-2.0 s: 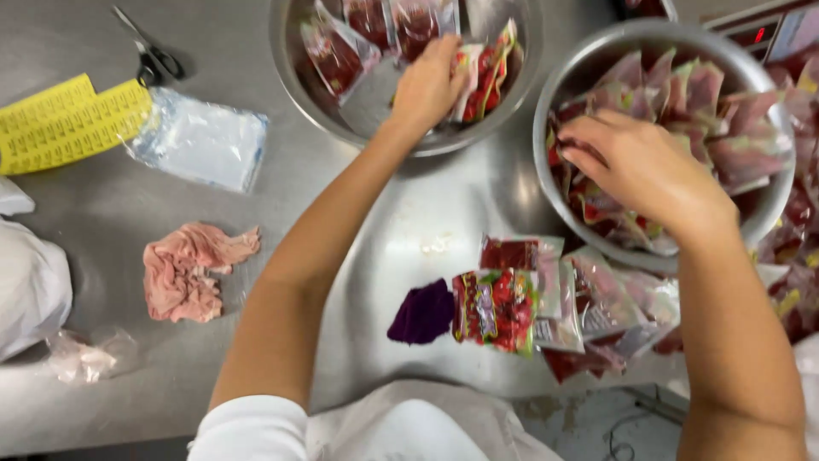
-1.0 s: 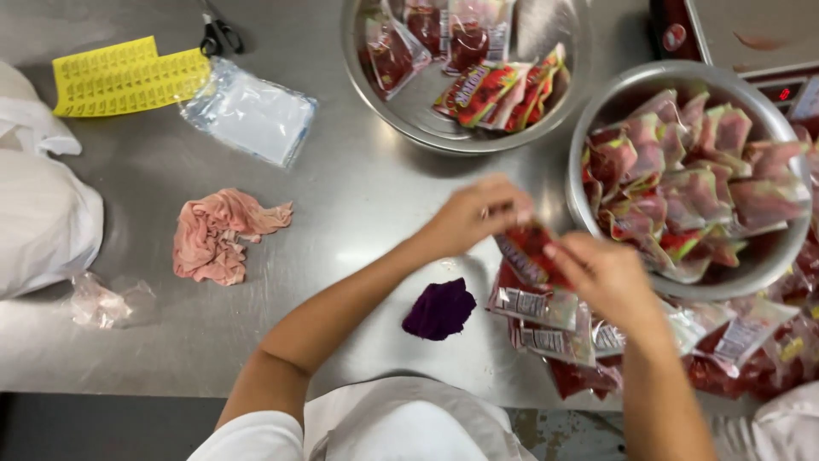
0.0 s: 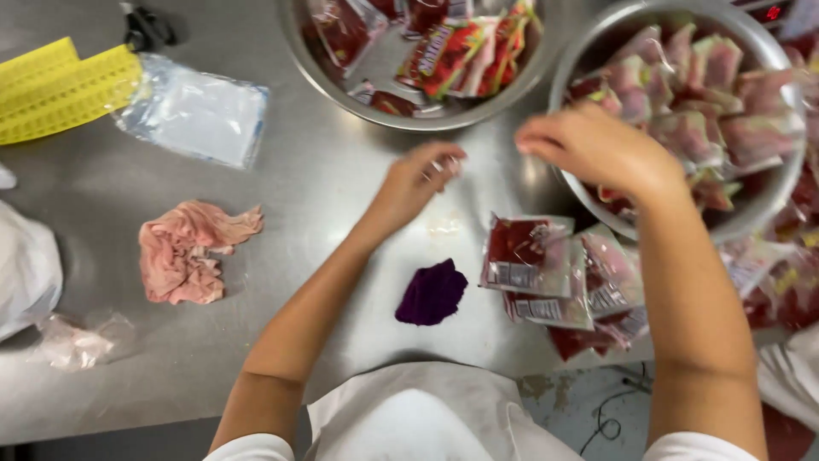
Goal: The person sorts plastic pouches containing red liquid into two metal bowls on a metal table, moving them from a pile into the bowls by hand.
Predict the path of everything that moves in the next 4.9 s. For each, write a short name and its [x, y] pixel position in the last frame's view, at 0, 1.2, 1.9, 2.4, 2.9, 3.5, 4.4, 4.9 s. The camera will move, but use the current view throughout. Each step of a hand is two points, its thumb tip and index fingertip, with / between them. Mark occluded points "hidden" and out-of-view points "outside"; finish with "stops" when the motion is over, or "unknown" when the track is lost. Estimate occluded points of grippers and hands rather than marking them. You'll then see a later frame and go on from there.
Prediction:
pair of red pouches with barcodes: [529, 259] [454, 61] [380, 84] [375, 79] [375, 79] [375, 79] [423, 69] [412, 75]
red pouch with printed label: [608, 275] [608, 275] [608, 275] [608, 275] [608, 275] [608, 275] [571, 300] [439, 84]
bunch of colorful red pouches: [471, 54] [471, 54] [471, 54] [461, 41] [483, 50] [504, 37] stops
left hand: [455, 168]/[463, 156] [426, 34]/[424, 15] [345, 73]/[343, 77] [479, 73]/[473, 74] [476, 61]/[471, 62] [509, 57]/[512, 54] [404, 31]/outside [393, 51]/[405, 36]
right hand: [523, 149]/[518, 147] [509, 56]/[518, 58] [403, 94]/[409, 99] [503, 39]/[504, 48] [508, 21]/[506, 30] [595, 98]/[576, 74] [584, 261]/[587, 244] [438, 42]/[448, 13]

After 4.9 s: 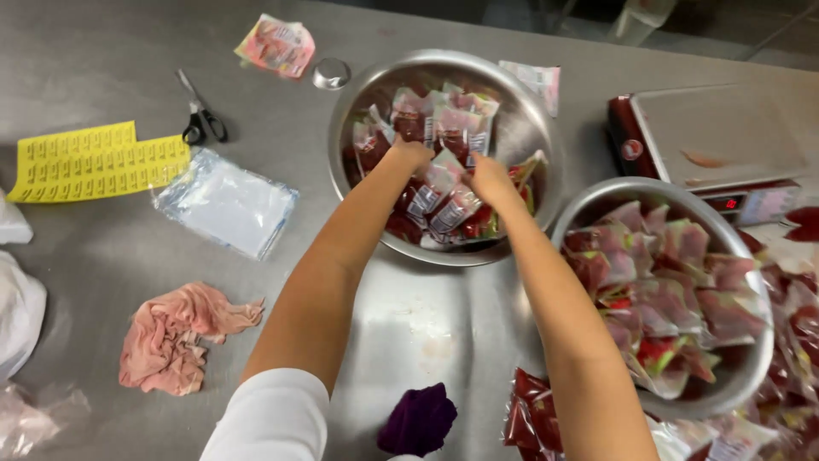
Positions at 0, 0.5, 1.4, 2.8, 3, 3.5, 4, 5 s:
colorful printed pouch: [403, 227] [403, 227] [386, 201] hidden hidden hidden hidden hidden
red pouch with printed label: [457, 209] [473, 198] stops
red pouch with barcode: hidden hidden hidden [597, 441] [597, 441] [634, 453] [606, 440] [603, 432]
red pouch with barcode: hidden hidden hidden hidden hidden hidden [537, 435] [508, 426]
red pouch with colorful front: [372, 141] [372, 141] [393, 159] stops
left hand: [418, 171]/[430, 161] [393, 189]/[406, 187] [391, 145]/[393, 147] [470, 253]/[475, 239] [495, 347]/[498, 335] [538, 422]/[582, 409] [522, 418]/[533, 425] [499, 406]/[508, 408]
right hand: [460, 176]/[471, 155] [437, 152]/[424, 152] [401, 232]/[403, 233] [673, 390]/[679, 344] outside/[683, 453] [563, 411]/[565, 412] [606, 437]/[622, 409] [621, 423]/[632, 401]

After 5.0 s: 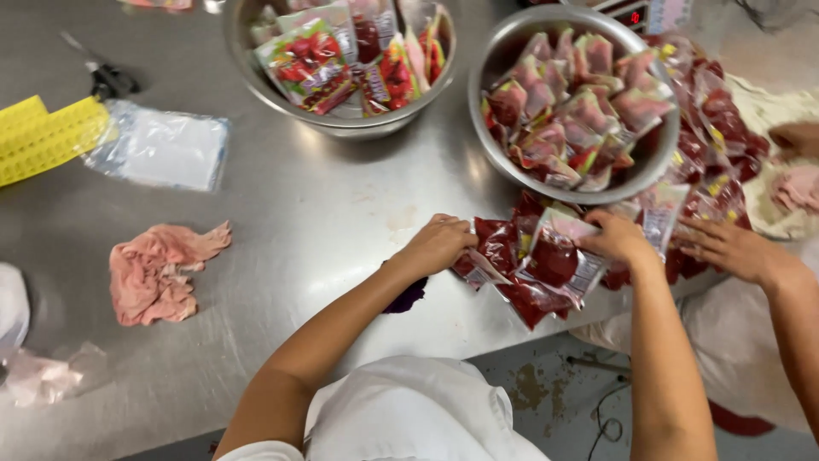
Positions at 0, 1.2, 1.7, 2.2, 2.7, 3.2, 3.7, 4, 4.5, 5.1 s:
red pouch with barcode: [563, 254] [392, 46] [359, 88] [364, 93] [364, 93] [364, 93] [364, 93] [364, 93] hidden hidden
red pouch with barcode: [476, 266] [349, 61] [327, 85] [318, 81] stops
bunch of red pouches with barcodes: [657, 220] [657, 220] [657, 220] [657, 220] [616, 242] [628, 236] [618, 244] [616, 228] [415, 14] [378, 73]
left hand: [464, 252]/[472, 251] [341, 41]/[335, 33] [320, 83]/[316, 74] [440, 170]/[448, 167] [451, 227]/[454, 224] [391, 231]/[397, 231] [405, 222]/[413, 226] [355, 151]/[363, 153] [392, 96]/[382, 94] [354, 87]/[350, 87]
right hand: [577, 241]/[584, 223] [402, 35]/[409, 26] [384, 82]/[384, 81] [613, 222]/[619, 197] [635, 221]/[635, 215] [644, 202]/[646, 194] [653, 227]/[648, 224] [674, 211]/[660, 210] [470, 24]/[467, 11] [407, 81]/[401, 81]

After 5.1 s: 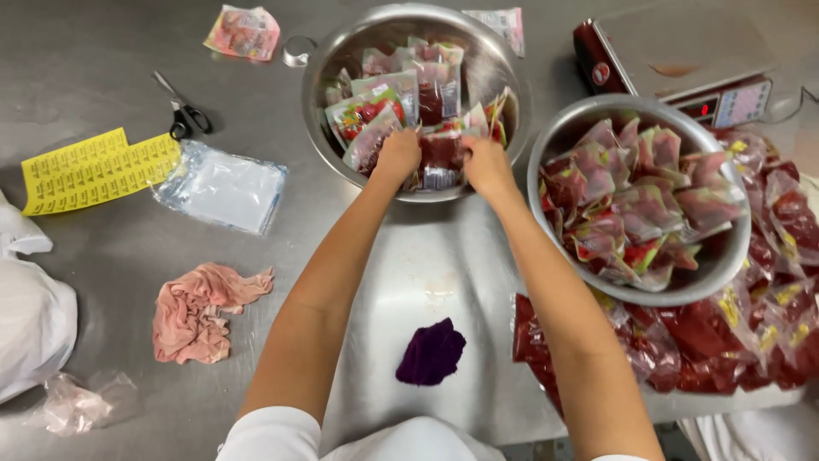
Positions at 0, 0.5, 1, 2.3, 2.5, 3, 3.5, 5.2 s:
bunch of red pouches with barcodes: [444, 154] [461, 161] [442, 151] [410, 154] stops
bunch of colorful red pouches: [496, 118] [496, 118] [487, 129] [463, 142] [508, 93] [483, 103] [482, 111] [478, 119]
left hand: [413, 149]/[408, 148] [437, 133]/[447, 131] [460, 161]/[474, 163] [495, 110]/[498, 106] [498, 116]/[489, 122] [440, 126]/[449, 130] [443, 133]/[454, 137] [403, 321]/[404, 302]
right hand: [467, 152]/[460, 151] [625, 352]/[614, 338] [559, 363]/[548, 353] [477, 138]/[490, 144] [520, 80]/[520, 91] [500, 93]/[497, 87] [504, 92]/[488, 96] unknown

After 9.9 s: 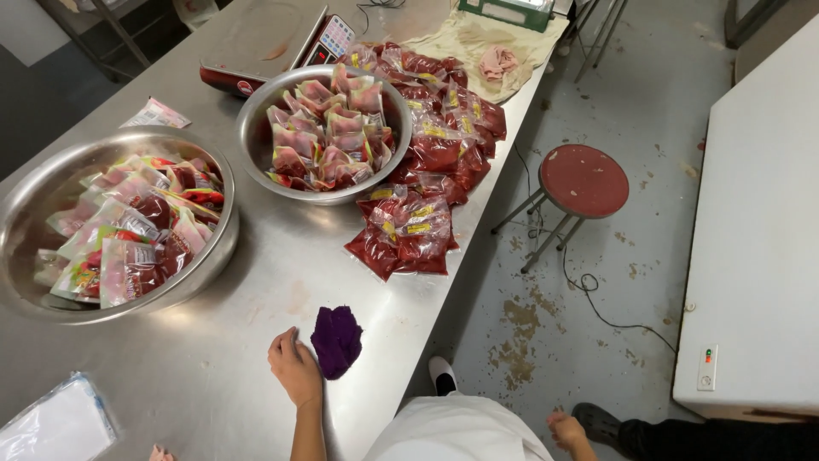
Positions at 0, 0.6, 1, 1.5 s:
right hand: [553, 422]/[546, 422] [523, 322]/[521, 315] [385, 310]/[378, 300] [382, 309]/[377, 301]

